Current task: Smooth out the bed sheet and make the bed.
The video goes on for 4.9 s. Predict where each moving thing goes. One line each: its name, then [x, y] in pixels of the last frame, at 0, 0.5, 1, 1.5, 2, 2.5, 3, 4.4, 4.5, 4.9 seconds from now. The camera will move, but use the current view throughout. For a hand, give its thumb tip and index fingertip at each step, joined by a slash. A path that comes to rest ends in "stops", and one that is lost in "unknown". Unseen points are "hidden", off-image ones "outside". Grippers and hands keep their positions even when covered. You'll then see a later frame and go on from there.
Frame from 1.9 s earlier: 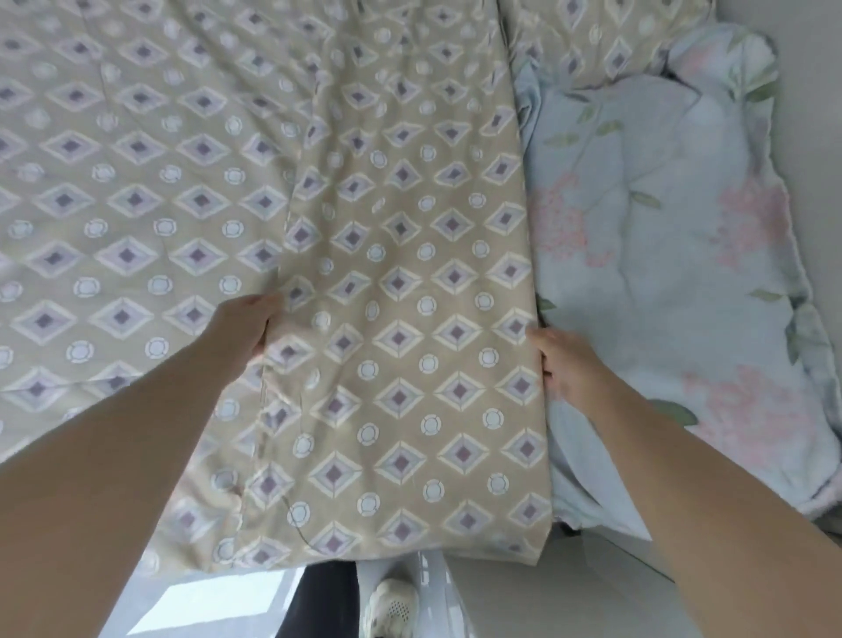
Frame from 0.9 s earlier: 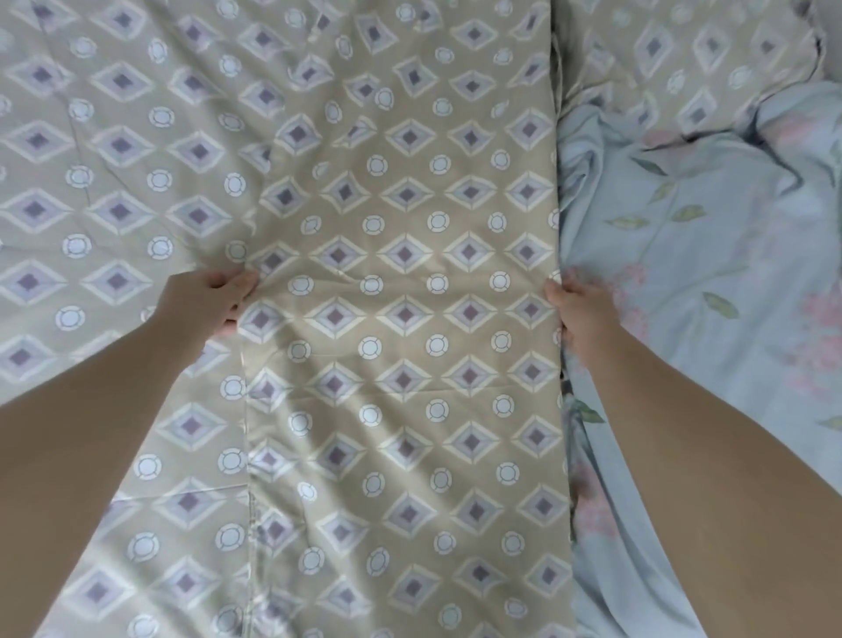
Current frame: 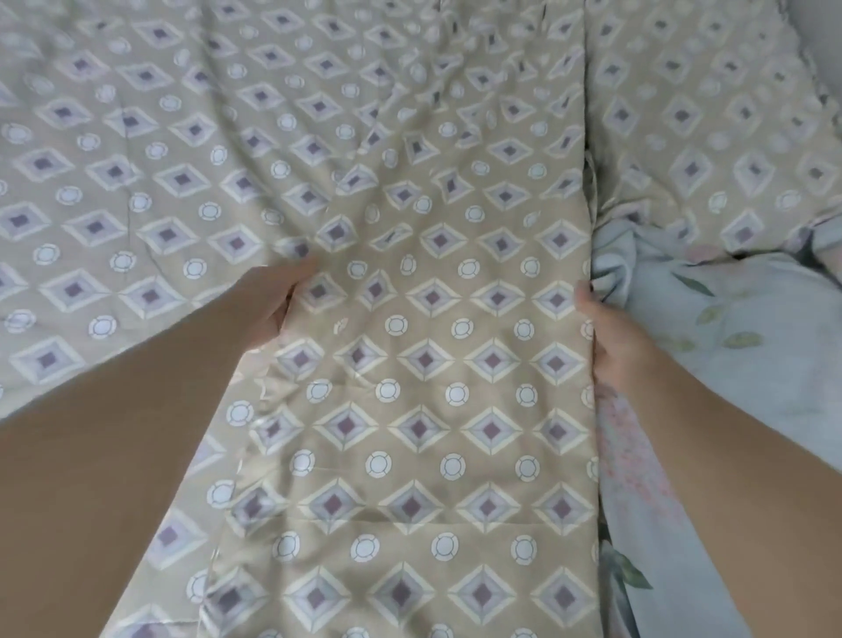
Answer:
beige diamond-patterned bed sheet: [329, 289] [367, 266] [330, 262] [289, 363] [175, 604] outside outside outside outside [251, 259]
left hand: [326, 264]/[329, 272] [307, 176]/[299, 191] [316, 249]/[303, 269] [277, 442]/[273, 437] outside outside outside outside outside outside
right hand: [566, 283]/[557, 301] [550, 214]/[553, 234] [546, 255]/[552, 286] [540, 481]/[542, 491] outside outside outside outside outside outside

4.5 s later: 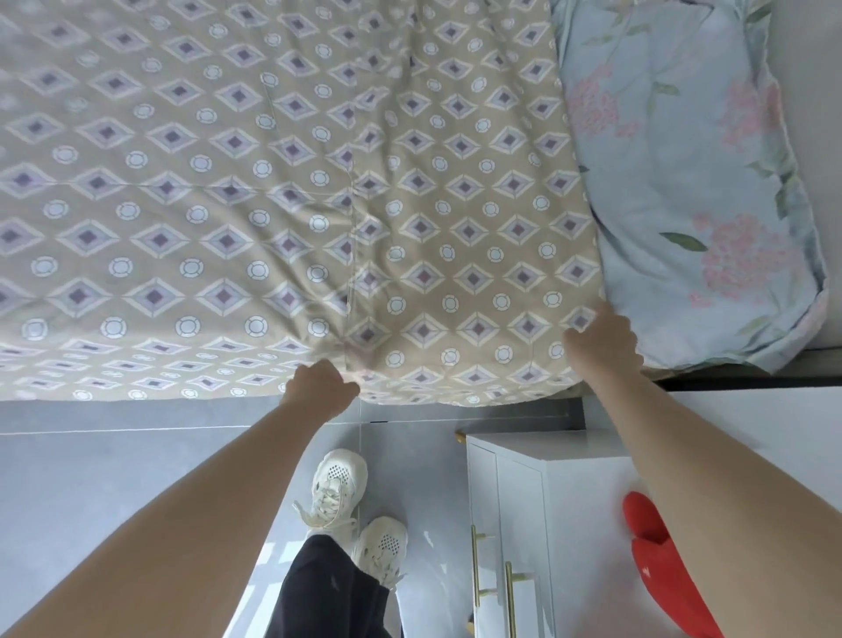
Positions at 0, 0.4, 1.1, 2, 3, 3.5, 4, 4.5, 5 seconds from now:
beige diamond-patterned bed sheet: [296, 197] [247, 146] [247, 146] outside [359, 144] stops
left hand: [353, 382]/[337, 387] [183, 364]/[187, 353] outside outside outside unknown
right hand: [577, 335]/[597, 308] [378, 326]/[372, 275] outside outside outside unknown

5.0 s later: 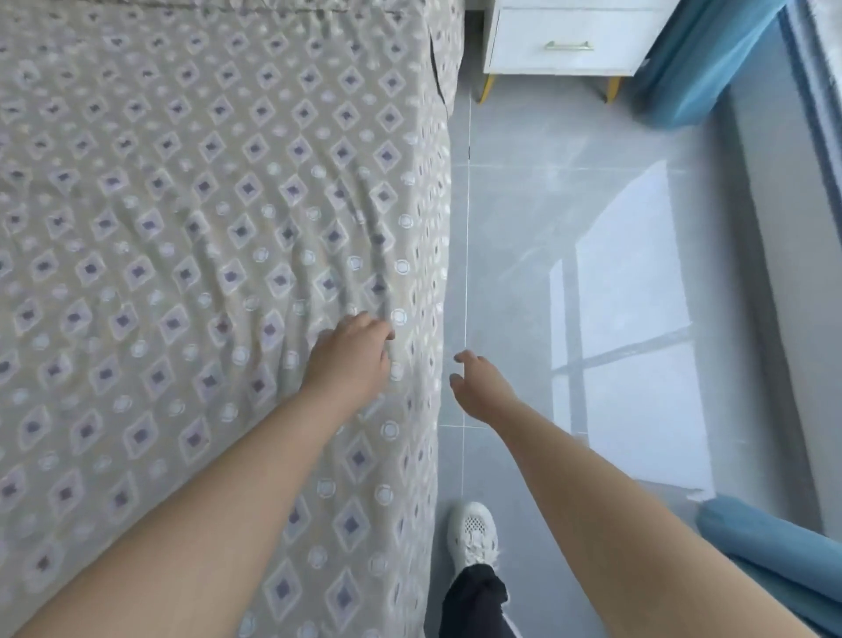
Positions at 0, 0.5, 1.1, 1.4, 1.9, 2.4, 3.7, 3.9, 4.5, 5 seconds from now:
beige diamond-patterned bed sheet: [204, 250] [303, 280] [303, 286] [194, 260] [194, 260] [194, 260] [194, 260] [194, 260] [194, 260] outside
left hand: [378, 341]/[389, 327] [423, 304]/[439, 286] [432, 317]/[438, 286] [353, 343]/[345, 300] outside unknown
right hand: [457, 373]/[460, 356] [434, 335]/[429, 351] [481, 323]/[482, 326] [425, 312]/[437, 288] outside unknown

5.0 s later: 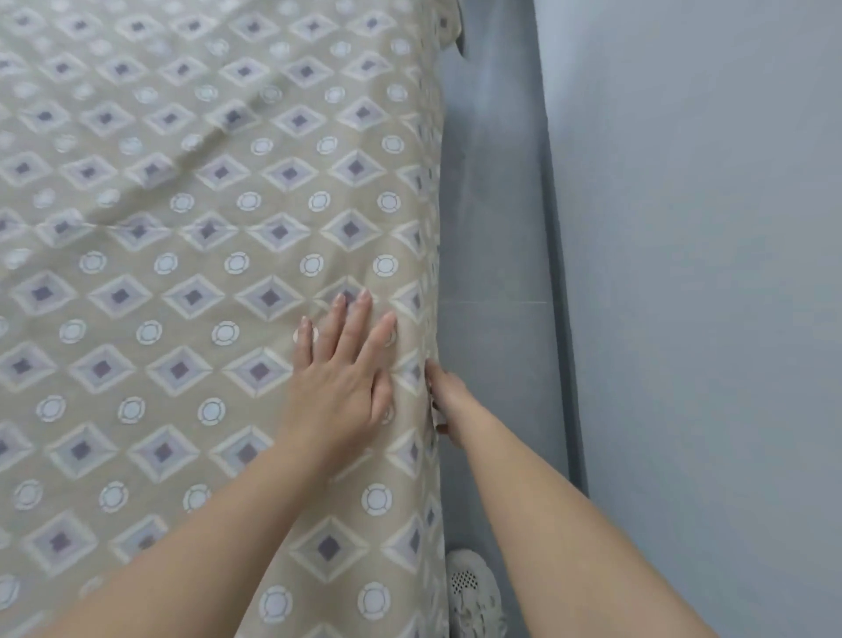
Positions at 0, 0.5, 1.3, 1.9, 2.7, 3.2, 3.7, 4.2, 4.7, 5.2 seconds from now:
beige diamond-patterned bed sheet: [210, 276] [248, 287] [228, 380] [237, 580] outside outside [47, 285] [47, 285] [47, 285] outside
left hand: [378, 371]/[386, 323] [381, 374]/[383, 319] [425, 499]/[421, 428] outside outside outside unknown
right hand: [424, 361]/[420, 374] [452, 347]/[445, 359] [457, 516]/[447, 524] outside outside outside unknown

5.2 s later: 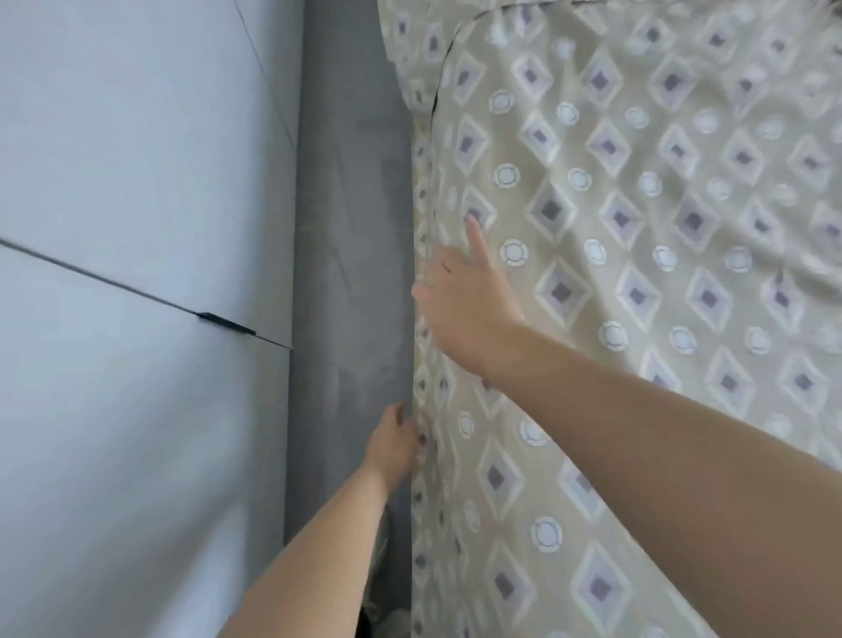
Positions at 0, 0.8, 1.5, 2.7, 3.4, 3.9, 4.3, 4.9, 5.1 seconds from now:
beige diamond-patterned bed sheet: [645, 289] [531, 234] outside outside outside outside [771, 61] outside hidden
left hand: [414, 417]/[409, 405] [319, 376]/[338, 391] [362, 268]/[368, 273] [361, 126]/[374, 136] [365, 108]/[367, 122] [444, 57]/[454, 19] outside [383, 19]/[399, 22] outside
right hand: [446, 312]/[429, 289] [360, 276]/[358, 288] [503, 145]/[459, 129] [386, 42]/[386, 50] [345, 20]/[325, 16] outside [603, 34]/outside [591, 45]/outside outside

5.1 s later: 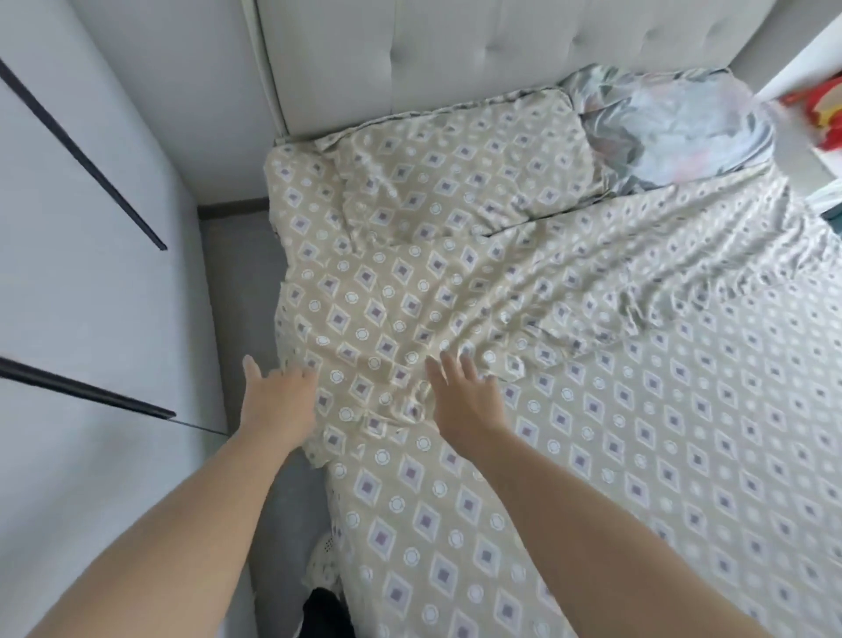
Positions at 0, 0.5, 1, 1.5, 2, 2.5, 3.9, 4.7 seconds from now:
beige diamond-patterned bed sheet: [605, 421] [605, 421] [605, 421] [678, 370] [658, 365] [649, 365] [528, 345] [497, 335]
left hand: [299, 398]/[307, 382] [481, 198]/[480, 204] [512, 192]/[509, 199] [501, 243]/[504, 231] [497, 233]/[485, 237] [480, 245]/[470, 247] [335, 261]/[320, 261] [271, 277]/[272, 275]
right hand: [445, 397]/[433, 350] [586, 271]/[606, 236] [613, 286]/[636, 267] [569, 326]/[587, 332] [605, 369]/[599, 370] [560, 357]/[550, 362] [432, 393]/[426, 402] [383, 413]/[389, 432]

